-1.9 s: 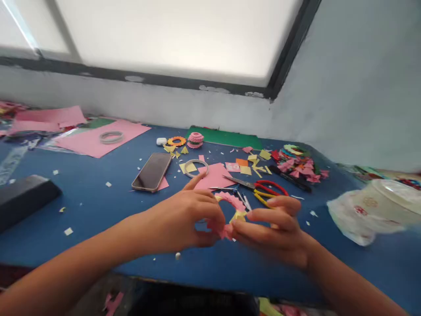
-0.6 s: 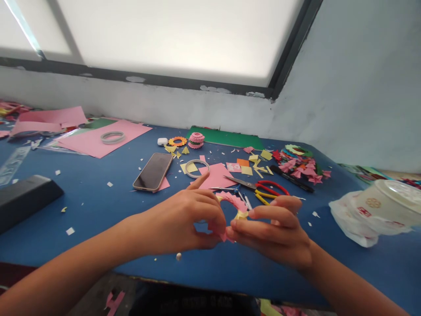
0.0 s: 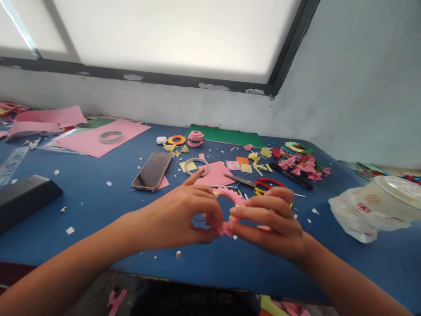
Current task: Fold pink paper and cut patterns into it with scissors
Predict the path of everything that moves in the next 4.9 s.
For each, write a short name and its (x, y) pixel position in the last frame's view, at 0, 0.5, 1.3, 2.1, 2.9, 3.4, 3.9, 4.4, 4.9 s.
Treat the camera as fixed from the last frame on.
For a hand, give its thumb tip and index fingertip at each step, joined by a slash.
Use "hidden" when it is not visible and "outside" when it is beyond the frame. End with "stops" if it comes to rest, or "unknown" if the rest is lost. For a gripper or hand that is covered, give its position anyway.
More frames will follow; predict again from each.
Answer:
pink and yellow folded paper ring: (227, 211) (227, 216) (227, 208) (232, 199) (192, 146) (194, 147) (195, 147) (209, 159) (206, 155)
blue and silver drawing compass: (237, 188) (237, 188) (237, 188) hidden (268, 161) (255, 167) (253, 168) (254, 169) (283, 144)
left hand: (216, 231)/(219, 234) (218, 235)/(221, 238) (220, 229)/(219, 233) (219, 215)/(223, 220) (193, 166)/(195, 166) (195, 168)/(197, 169) (196, 171)/(199, 172) (199, 179)/(206, 180) (198, 177)/(204, 178)
right hand: (233, 222)/(231, 230) (236, 228)/(235, 239) (233, 222)/(229, 226) (243, 200)/(253, 199) (274, 171)/(272, 178) (262, 180)/(265, 187) (259, 180)/(258, 184) (266, 180)/(268, 185) (288, 154)/(285, 165)

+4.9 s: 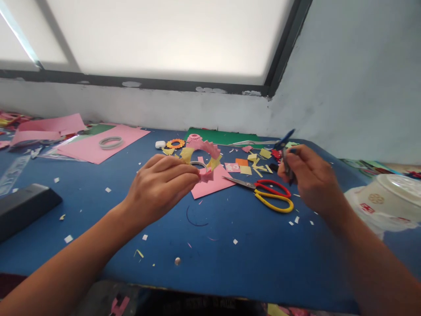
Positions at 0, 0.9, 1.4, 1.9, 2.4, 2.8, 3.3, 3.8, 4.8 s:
pink and yellow folded paper ring: (202, 160) (219, 186) (219, 186) (218, 193) (225, 200) (223, 213) (223, 216) (229, 205) (232, 216)
blue and silver drawing compass: (279, 147) (223, 194) stops
left hand: (194, 182)/(200, 183) (214, 212)/(216, 210) (214, 215)/(219, 212) (217, 216)/(222, 214) (219, 208)/(221, 206) (220, 205)/(227, 199) (220, 207)/(227, 201) (217, 203)/(223, 202) (214, 230)/(218, 233)
right hand: (285, 156)/(282, 167) (229, 210)/(220, 214) (227, 212)/(223, 219) (226, 207)/(227, 222) (232, 204)/(240, 218) (230, 199)/(226, 202) (228, 200)/(223, 204) (235, 220)/(235, 205) (259, 233)/(247, 239)

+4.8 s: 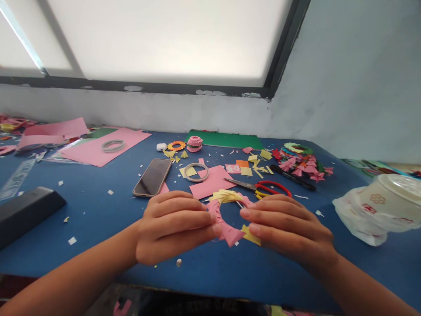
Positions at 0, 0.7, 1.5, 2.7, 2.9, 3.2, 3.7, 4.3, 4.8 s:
pink and yellow folded paper ring: (231, 217) (230, 217) (229, 225) (223, 223) (225, 221) (229, 214) (233, 227) (232, 224) (230, 219)
left hand: (214, 230)/(218, 234) (220, 222)/(226, 219) (223, 212)/(231, 215) (224, 212)/(232, 208) (221, 209)/(228, 206) (222, 217)/(232, 215) (229, 257)/(236, 277) (230, 250)/(238, 266) (222, 243)/(229, 245)
right hand: (258, 233)/(246, 239) (233, 223)/(232, 220) (228, 211)/(228, 209) (227, 211)/(229, 202) (228, 213)/(229, 198) (231, 220)/(224, 211) (254, 259)/(232, 261) (252, 251)/(238, 255) (243, 229)/(238, 235)

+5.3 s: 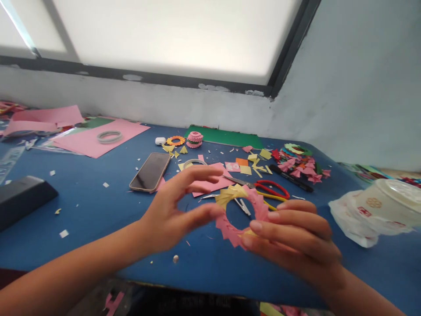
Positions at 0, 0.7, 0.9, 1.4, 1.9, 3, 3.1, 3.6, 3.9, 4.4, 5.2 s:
pink and yellow folded paper ring: (241, 215) (220, 213) (220, 216) (223, 218) (222, 217) (229, 209) (231, 212) (224, 218) (224, 221) (219, 229) (228, 220)
left hand: (228, 214)/(230, 176) (228, 206)/(229, 207) (229, 207)/(226, 208) (225, 203)/(230, 207) (227, 207)/(228, 207) (220, 238)/(237, 239) (225, 239)/(238, 235) (223, 200)/(228, 209) (225, 204)/(223, 217) (223, 214)/(223, 218) (228, 210)/(225, 224)
right hand: (247, 230)/(245, 246) (232, 214)/(232, 202) (230, 212)/(230, 202) (230, 211)/(228, 200) (228, 213)/(228, 202) (243, 227)/(239, 238) (243, 223)/(238, 232) (231, 202)/(227, 200) (230, 205)/(225, 203) (224, 207)/(217, 205) (228, 204)/(220, 203)

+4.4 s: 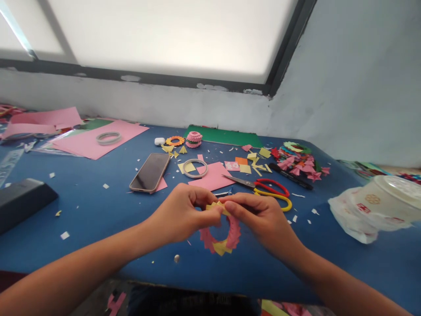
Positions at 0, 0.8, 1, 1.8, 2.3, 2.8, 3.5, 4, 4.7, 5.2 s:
pink and yellow folded paper ring: (220, 228) (229, 219) (225, 202) (226, 211) (225, 208) (231, 214) (226, 217) (223, 218) (233, 214) (236, 215)
left hand: (224, 213)/(223, 217) (227, 209)/(225, 223) (223, 194)/(225, 208) (227, 200)/(230, 210) (225, 195)/(230, 205) unknown
right hand: (224, 206)/(217, 204) (228, 203)/(220, 202) (234, 194)/(226, 189) (231, 199)/(223, 196) (234, 198)/(226, 197) (233, 198)/(224, 199) (233, 199)/(228, 202) (230, 205)/(227, 207) (257, 228)/(246, 239) (254, 232)/(241, 242)

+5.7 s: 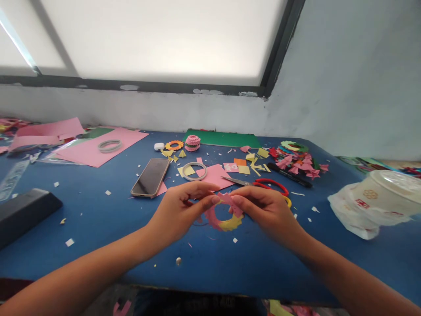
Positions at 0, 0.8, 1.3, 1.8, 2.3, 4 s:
pink and yellow folded paper ring: (224, 212) (195, 130) (192, 136) (193, 135) (195, 158) (205, 151)
pink layered paper ball: (192, 143) (192, 143) (192, 143) (192, 143) (192, 143) (204, 156)
left hand: (219, 199)/(221, 192) (197, 124)/(190, 124) (189, 131)/(186, 132) (189, 128)/(187, 130) (194, 152)/(193, 149) (202, 163)/(206, 151)
right hand: (234, 199)/(225, 202) (237, 178)/(229, 184) (229, 183)/(226, 193) (213, 177)/(211, 185) (209, 135)/(208, 139) (214, 121)/(208, 131)

